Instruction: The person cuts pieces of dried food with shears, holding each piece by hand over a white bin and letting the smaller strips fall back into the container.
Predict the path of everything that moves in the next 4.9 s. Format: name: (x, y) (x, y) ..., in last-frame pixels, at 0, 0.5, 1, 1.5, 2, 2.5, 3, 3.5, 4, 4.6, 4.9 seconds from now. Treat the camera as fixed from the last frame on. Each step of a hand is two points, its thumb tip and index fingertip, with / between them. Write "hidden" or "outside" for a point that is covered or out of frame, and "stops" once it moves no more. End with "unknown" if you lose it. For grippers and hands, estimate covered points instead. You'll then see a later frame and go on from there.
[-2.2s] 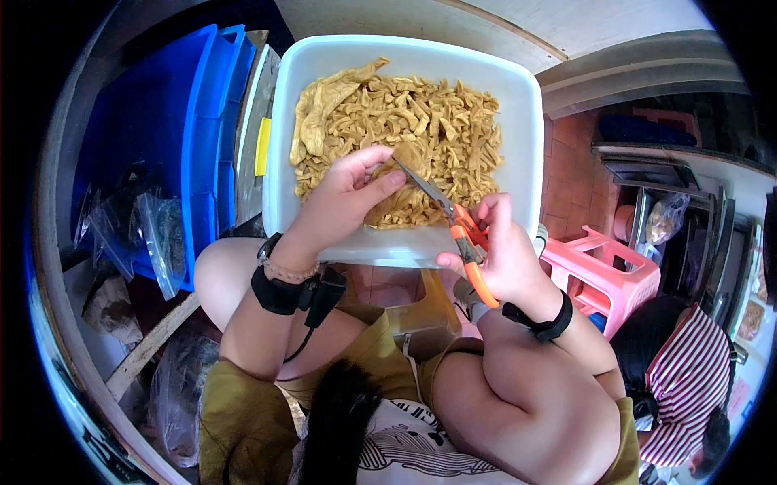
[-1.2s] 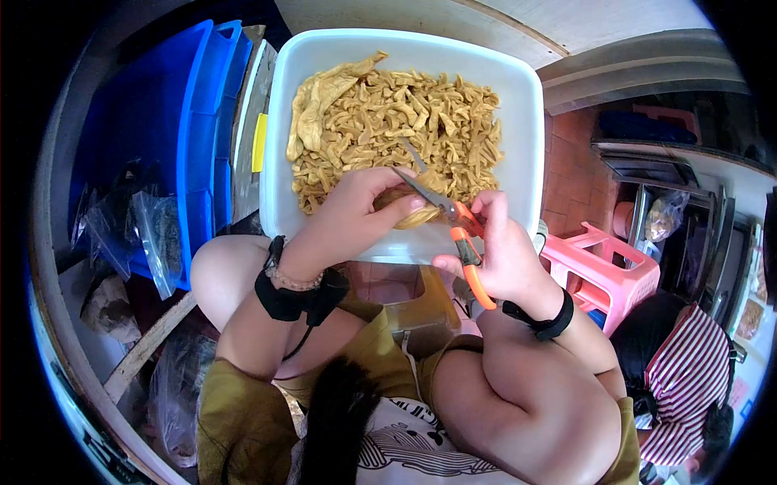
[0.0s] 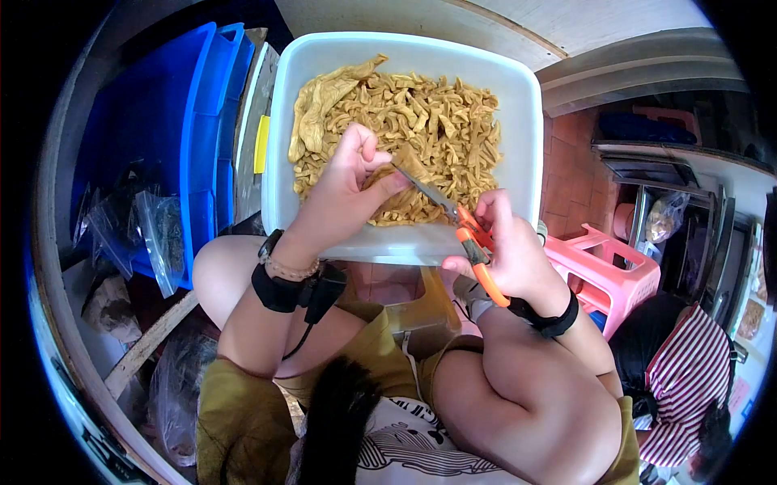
flat tan piece of dried food: (395, 173) (390, 180) (418, 195) (413, 199) (394, 173) (410, 213) (399, 196) (397, 171) (410, 196) (411, 207) (409, 211)
left hand: (405, 168)/(374, 155) (400, 172)/(400, 149) (434, 194)/(439, 185) (430, 194)/(433, 187) (410, 178)/(398, 162) (423, 219)/(417, 202) (411, 203)/(402, 182) (406, 169)/(409, 157) (428, 199)/(430, 188) (425, 199)/(426, 188) (423, 213)/(426, 197)
right hand: (443, 264)/(487, 211) (450, 254)/(494, 212) (444, 255)/(485, 192) (447, 260)/(493, 208) (451, 253)/(500, 216) (443, 269)/(488, 215) (448, 253)/(498, 212) (442, 267)/(487, 207) (440, 268)/(486, 211) stops

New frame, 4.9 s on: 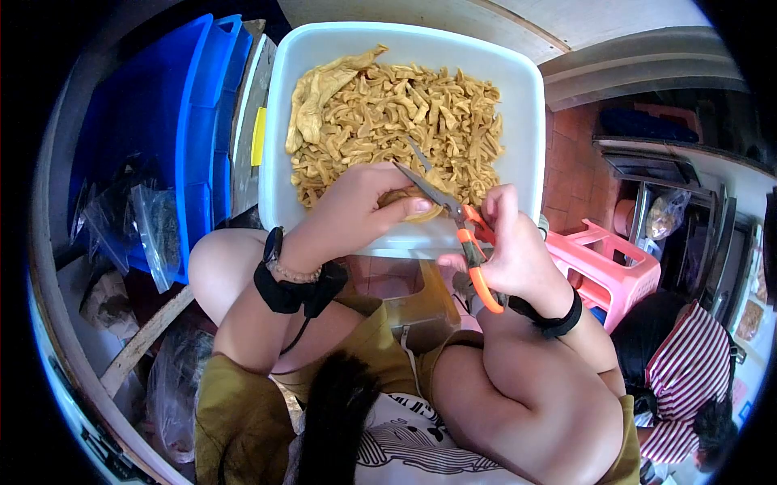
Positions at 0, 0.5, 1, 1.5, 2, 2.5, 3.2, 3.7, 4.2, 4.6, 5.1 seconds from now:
flat tan piece of dried food: (409, 202) (388, 160) (402, 187) (390, 174) (399, 194) (396, 167) (386, 138) (414, 189) (390, 167) (406, 184) (403, 161)
left hand: (423, 205)/(426, 189) (394, 152)/(391, 149) (418, 185)/(415, 180) (405, 174)/(396, 172) (408, 198)/(408, 188) (405, 165)/(399, 163) (383, 134)/(387, 135) (431, 188)/(426, 178) (402, 161)/(405, 163) (420, 189)/(419, 176) (410, 169)/(406, 163)
right hand: (442, 262)/(490, 207) (449, 249)/(503, 202) (441, 257)/(491, 204) (458, 250)/(502, 210) (454, 251)/(495, 208) (448, 235)/(496, 209) (448, 251)/(497, 208) (440, 256)/(490, 204) (448, 250)/(503, 210) (445, 250)/(492, 192) (452, 240)/(503, 200)

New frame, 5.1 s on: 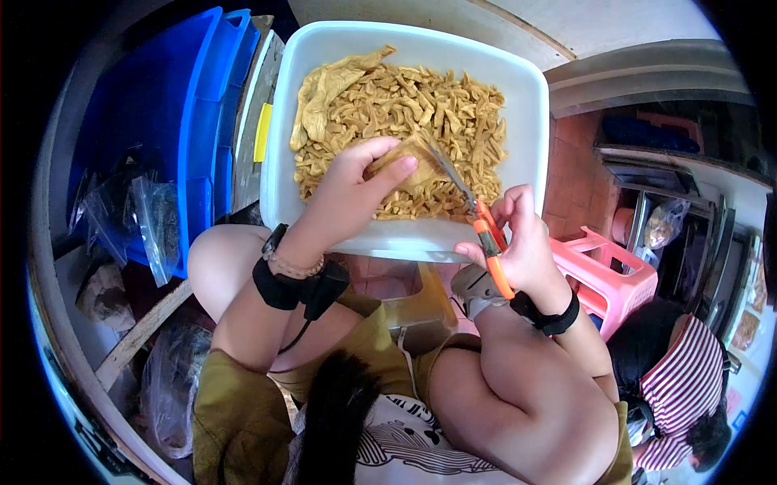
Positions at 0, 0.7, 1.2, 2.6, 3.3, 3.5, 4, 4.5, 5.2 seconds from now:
orange-handled shears: (477, 211) (470, 211) (465, 208) (466, 213) (470, 210) (476, 207) (472, 216) (466, 212) (466, 223)
flat tan piece of dried food: (408, 164) (413, 180) (393, 162) (403, 170) (397, 158) (403, 150) (412, 187) (402, 183) (413, 193)
left hand: (415, 171)/(411, 166) (421, 174)/(417, 157) (400, 166)/(396, 164) (405, 175)/(378, 147) (401, 152)/(380, 119) (401, 154)/(399, 140) (419, 198)/(409, 186) (405, 190)/(396, 175) (415, 189)/(419, 175)
right hand: (454, 244)/(506, 205) (448, 252)/(494, 202) (441, 248)/(492, 209) (444, 257)/(494, 207) (443, 243)/(499, 209) (448, 241)/(505, 207) (440, 260)/(492, 204) (443, 247)/(502, 211) (437, 261)/(487, 213)

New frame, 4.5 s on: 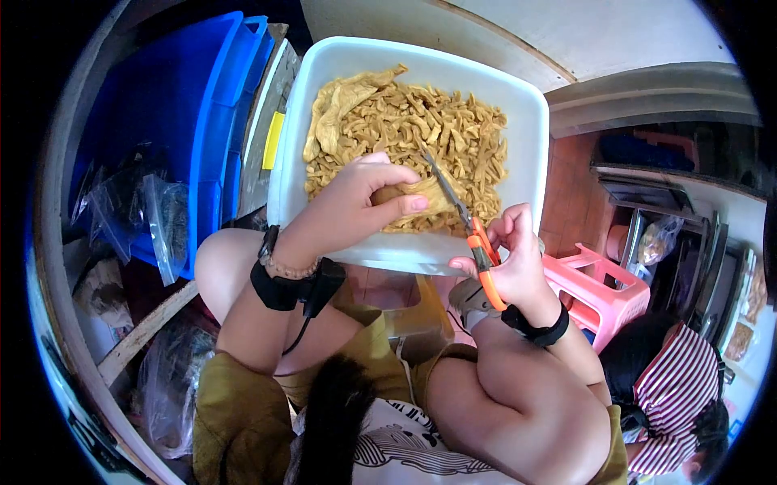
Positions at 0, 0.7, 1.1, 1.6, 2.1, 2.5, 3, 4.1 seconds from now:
flat tan piece of dried food: (414, 198) (424, 207) (420, 194) (416, 164) (426, 191) (410, 171) (429, 193) (410, 180)
left hand: (417, 204)/(408, 190) (427, 204)/(429, 191) (424, 193)/(425, 175) (411, 162)/(409, 144) (434, 192)/(430, 173) (420, 171)/(415, 155) (439, 196)/(431, 177) (421, 180)/(413, 167)
right hand: (449, 259)/(504, 226) (443, 272)/(491, 228) (449, 258)/(500, 234) (447, 265)/(492, 223) (443, 276)/(486, 221) (443, 272)/(491, 235) (446, 271)/(491, 229) (446, 260)/(491, 228)

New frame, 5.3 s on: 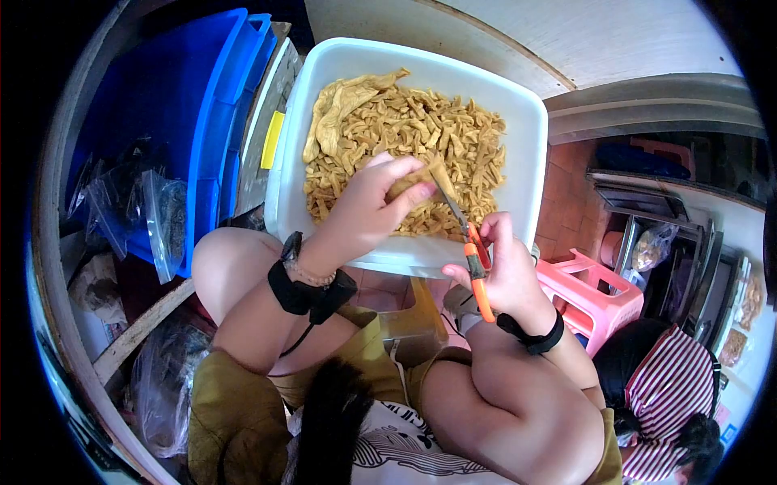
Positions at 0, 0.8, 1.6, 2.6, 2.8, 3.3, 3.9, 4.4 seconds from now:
flat tan piece of dried food: (419, 183) (411, 178) (411, 190) (409, 163) (410, 169) (416, 196) (416, 204) (404, 187)
left hand: (428, 185)/(418, 166) (425, 182)/(420, 165) (421, 193)/(419, 173) (415, 171)/(408, 154) (417, 173)/(409, 153) (436, 207)/(428, 190) (434, 210)/(435, 188) (424, 192)/(421, 177)
right hand: (441, 270)/(487, 231) (448, 263)/(501, 234) (450, 266)/(496, 238) (457, 255)/(507, 232) (449, 264)/(500, 230) (448, 269)/(491, 231) (454, 267)/(499, 233) (453, 259)/(500, 227)

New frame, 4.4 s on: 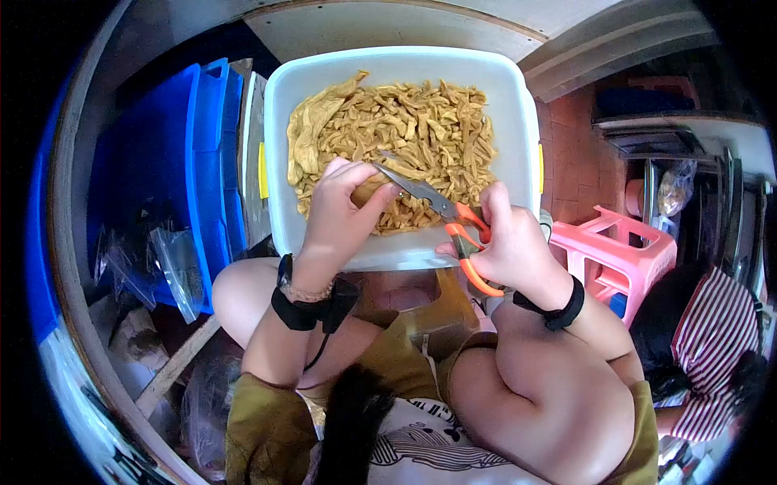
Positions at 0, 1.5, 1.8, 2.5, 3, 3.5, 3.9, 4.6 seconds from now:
orange-handled shears: (454, 215) (380, 189) stops
flat tan piece of dried food: (376, 188) (362, 174) stops
left hand: (397, 188)/(391, 174) (356, 148)/(368, 141) stops
right hand: (443, 248)/(486, 205) outside outside unknown

